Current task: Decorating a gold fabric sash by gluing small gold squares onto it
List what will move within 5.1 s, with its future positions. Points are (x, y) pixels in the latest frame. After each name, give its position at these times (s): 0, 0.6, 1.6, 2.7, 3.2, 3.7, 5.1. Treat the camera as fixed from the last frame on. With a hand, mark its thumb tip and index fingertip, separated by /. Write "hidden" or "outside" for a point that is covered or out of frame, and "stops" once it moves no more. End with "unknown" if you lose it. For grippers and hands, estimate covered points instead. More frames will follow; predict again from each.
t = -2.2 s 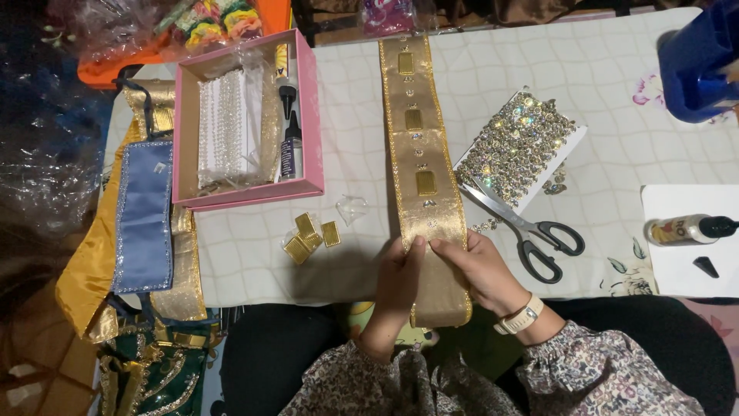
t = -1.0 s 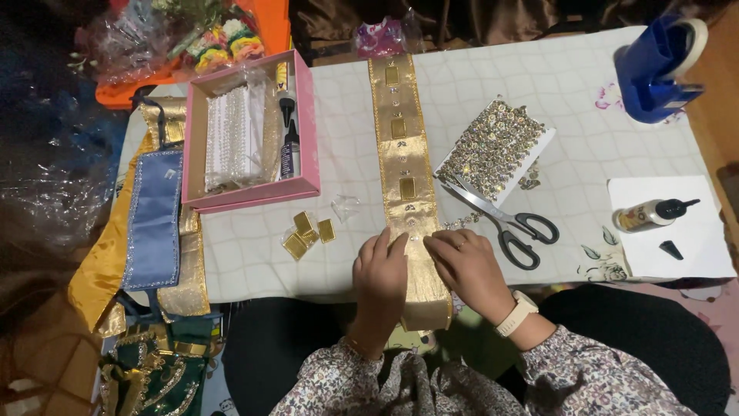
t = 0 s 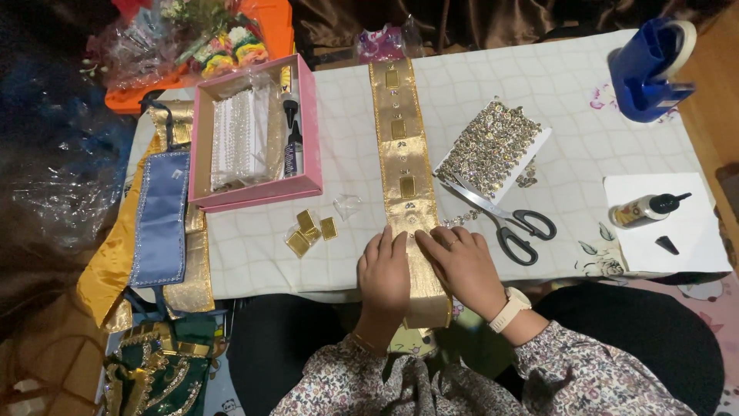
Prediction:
small gold square: (328, 228) (328, 228) (328, 228) hidden hidden hidden (523, 223)
left hand: (406, 255)/(405, 233) (406, 254)/(399, 233) (404, 257)/(397, 239) (334, 234)/(333, 218) (336, 251)/(341, 225) (340, 248)/(344, 219) (525, 230)/(521, 226)
right hand: (433, 256)/(416, 234) (431, 255)/(411, 233) (428, 253)/(411, 234) (399, 261)/(384, 252) (398, 263)/(385, 253) (412, 264)/(398, 254) (544, 226)/(541, 217)

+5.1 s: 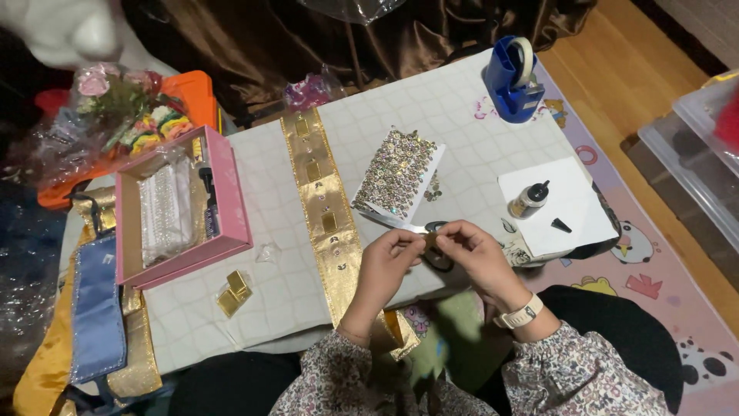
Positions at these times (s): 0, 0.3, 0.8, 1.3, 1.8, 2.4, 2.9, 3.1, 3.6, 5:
small gold square: (431, 237) (431, 237) (454, 237) (475, 223) (476, 212) (471, 208) (470, 210) (473, 212) (473, 212) (479, 213)
glue bottle with black nozzle: (529, 200) (529, 200) (529, 200) (518, 196) (541, 178) (531, 160) (531, 155) (525, 165) (515, 173) (515, 175)
left hand: (421, 247)/(420, 243) (418, 240)/(422, 238) (443, 236)/(445, 219) (469, 221)/(467, 209) (469, 216)/(467, 198) (461, 215)/(459, 198) (465, 219)/(454, 200) (468, 221)/(457, 202) (473, 221)/(460, 201) (485, 225)/(469, 205)
right hand: (436, 239)/(434, 231) (438, 234)/(430, 232) (461, 242)/(473, 226) (500, 207)/(535, 172) (526, 195)/(537, 168) (543, 164)/(533, 150) (546, 148)/(534, 146) (541, 150)/(527, 148) (500, 173)/(509, 157) (488, 158)/(509, 162)

